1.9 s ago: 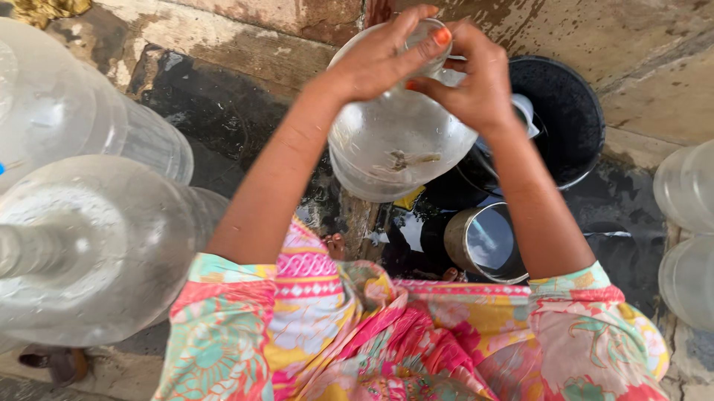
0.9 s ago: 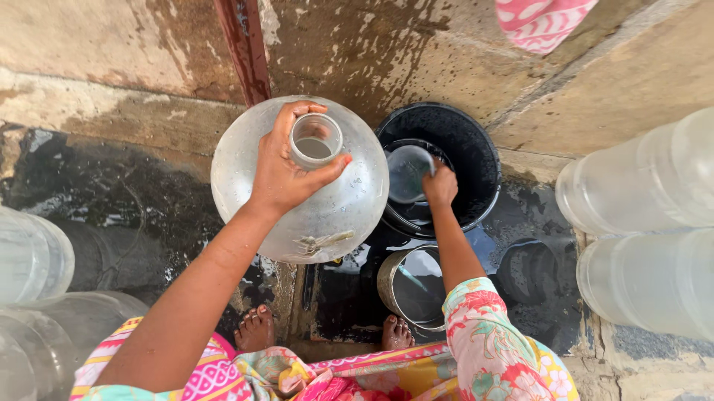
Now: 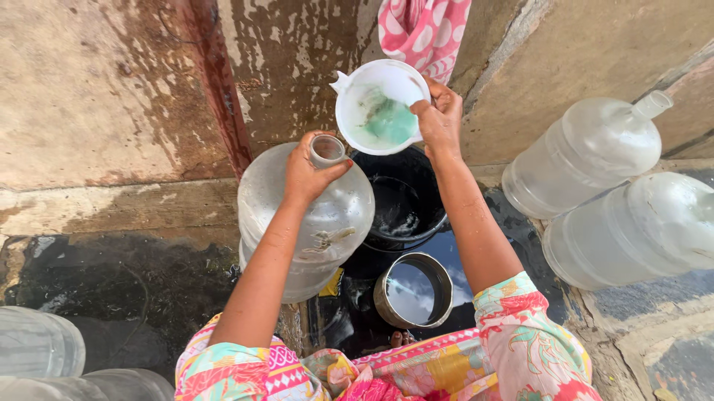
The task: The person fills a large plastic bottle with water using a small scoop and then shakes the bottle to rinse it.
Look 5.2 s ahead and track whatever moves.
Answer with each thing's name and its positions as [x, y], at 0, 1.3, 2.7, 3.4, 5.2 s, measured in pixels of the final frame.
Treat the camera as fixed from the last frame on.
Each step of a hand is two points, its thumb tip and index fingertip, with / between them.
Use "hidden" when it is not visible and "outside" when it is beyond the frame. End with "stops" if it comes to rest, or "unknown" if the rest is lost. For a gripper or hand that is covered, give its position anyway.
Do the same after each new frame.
large clear plastic water bottle: [303, 223] [304, 227] [303, 224] [307, 226] [366, 159]
white plastic scoop mug: [382, 107] [352, 96] [345, 92] [386, 229] [386, 229]
left hand: [349, 164]/[331, 138] [353, 167]/[333, 137] [346, 167]/[327, 140] [333, 162]/[315, 134] [274, 250]/[290, 223]
right hand: [414, 107]/[409, 79] [400, 85]/[388, 48] [395, 83]/[385, 53] [345, 172]/[355, 139] unknown

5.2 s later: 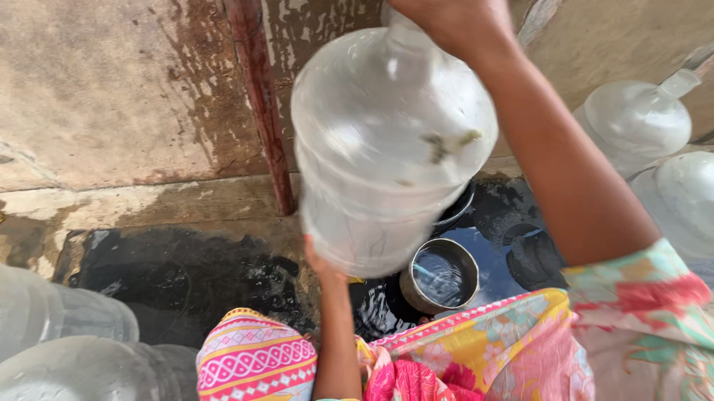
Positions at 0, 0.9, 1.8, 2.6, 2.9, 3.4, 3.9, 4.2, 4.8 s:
large clear plastic water bottle: [385, 150] [357, 140] [372, 88] [338, 112] [346, 123] [338, 116] [342, 181] stops
left hand: [304, 237]/[317, 214] [271, 124]/[244, 118] [230, 113]/[213, 94] [202, 138]/[175, 115] [272, 159]/[214, 111] [226, 159]/[186, 123] [259, 165]/[210, 170] [247, 184]/[215, 192] [258, 169]/[218, 165]

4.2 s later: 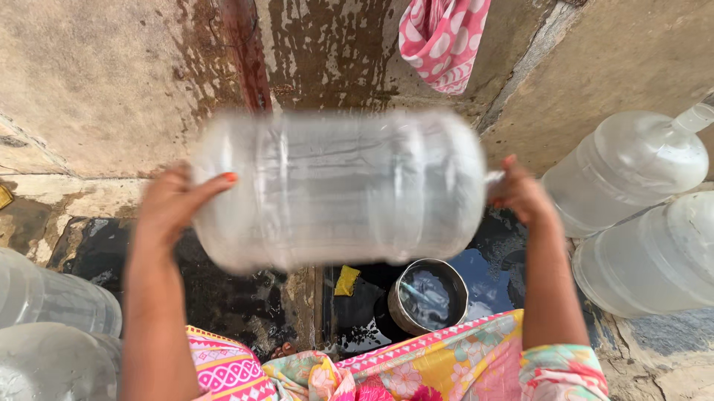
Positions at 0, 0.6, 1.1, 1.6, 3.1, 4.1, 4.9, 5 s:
large clear plastic water bottle: [338, 189] [338, 187] [343, 104] [333, 208] [336, 124] [336, 128] [319, 122] [325, 130]
left hand: [229, 181]/[203, 186] [243, 167]/[211, 160] [183, 199]/[155, 127] [242, 168]/[214, 176] [235, 212]/[166, 127] [239, 194]/[176, 123] [210, 214]/[133, 141] [225, 191]/[156, 136]
right hand: [510, 160]/[493, 172] [498, 166]/[481, 187] [587, 150]/[536, 133] [480, 189]/[470, 208] [525, 151]/[501, 138] [498, 159]/[480, 153] [528, 147]/[501, 128] [509, 155]/[484, 153]

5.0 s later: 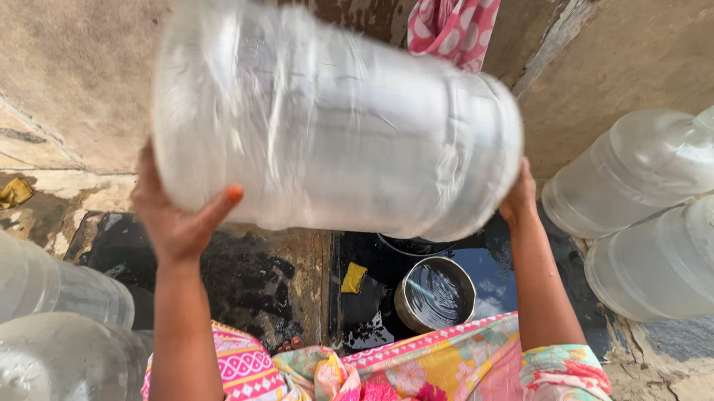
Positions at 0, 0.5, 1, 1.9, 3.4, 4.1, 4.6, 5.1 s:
large clear plastic water bottle: [335, 128] [338, 160] [339, 146] [348, 138] [333, 110] [341, 217] [449, 62] [496, 76]
left hand: [235, 187]/[168, 132] [221, 183]/[174, 150] [246, 181]/[203, 158] [249, 193]/[202, 147] [192, 216]/[149, 142] [245, 196]/[215, 219] outside [383, 164]/[399, 161]
right hand: [521, 154]/[494, 151] [523, 155]/[510, 156] [502, 161]/[483, 169] [517, 157]/[485, 172] [541, 147]/[519, 135] [480, 180]/[473, 193] [424, 180]/[432, 164] [405, 178]/[416, 169]

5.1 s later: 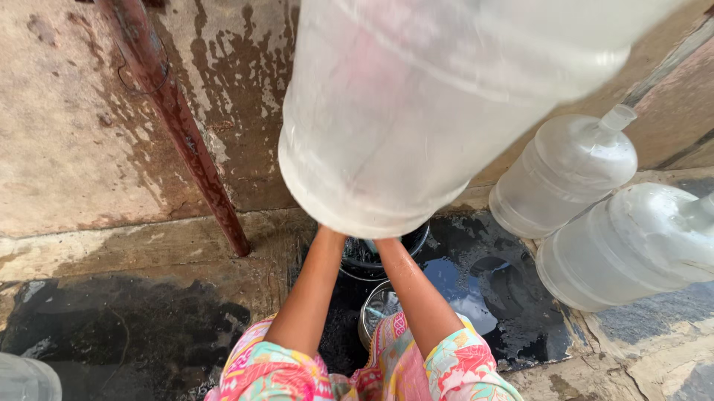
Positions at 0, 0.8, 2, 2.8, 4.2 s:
large clear plastic water bottle: [430, 84] [385, 64] [415, 82] [432, 83] [482, 95]
left hand: [330, 184]/[347, 178] [337, 188]/[355, 183] [331, 189]/[347, 185] [338, 181]/[355, 177] [271, 117]/[298, 112]
right hand: [354, 195]/[365, 184] [339, 171]/[346, 161] [347, 193]/[362, 183] [354, 197]/[370, 183] [401, 187]/[414, 164]

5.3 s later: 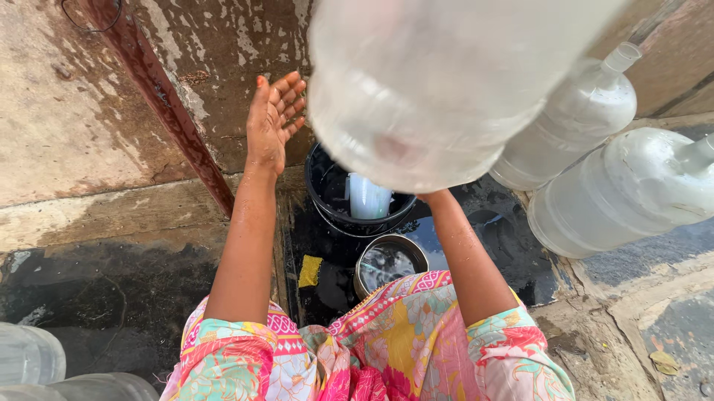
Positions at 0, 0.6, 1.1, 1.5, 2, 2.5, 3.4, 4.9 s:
large clear plastic water bottle: [446, 67] [449, 43] [354, 56] [389, 48] [423, 15] outside [326, 22] [446, 51]
left hand: [260, 84]/[294, 76] [281, 94]/[321, 77] [240, 95]/[266, 77] [254, 94]/[274, 75] [345, 148]/[364, 147] [337, 149]/[356, 148] [237, 112]/[266, 99] [277, 42]/[280, 23]
right hand: [386, 166]/[392, 145] [403, 140]/[416, 124] [372, 178]/[377, 149] [369, 148]/[389, 117] [364, 142]/[388, 116] [364, 130]/[391, 104] [375, 148]/[394, 120] [400, 148]/[416, 127]

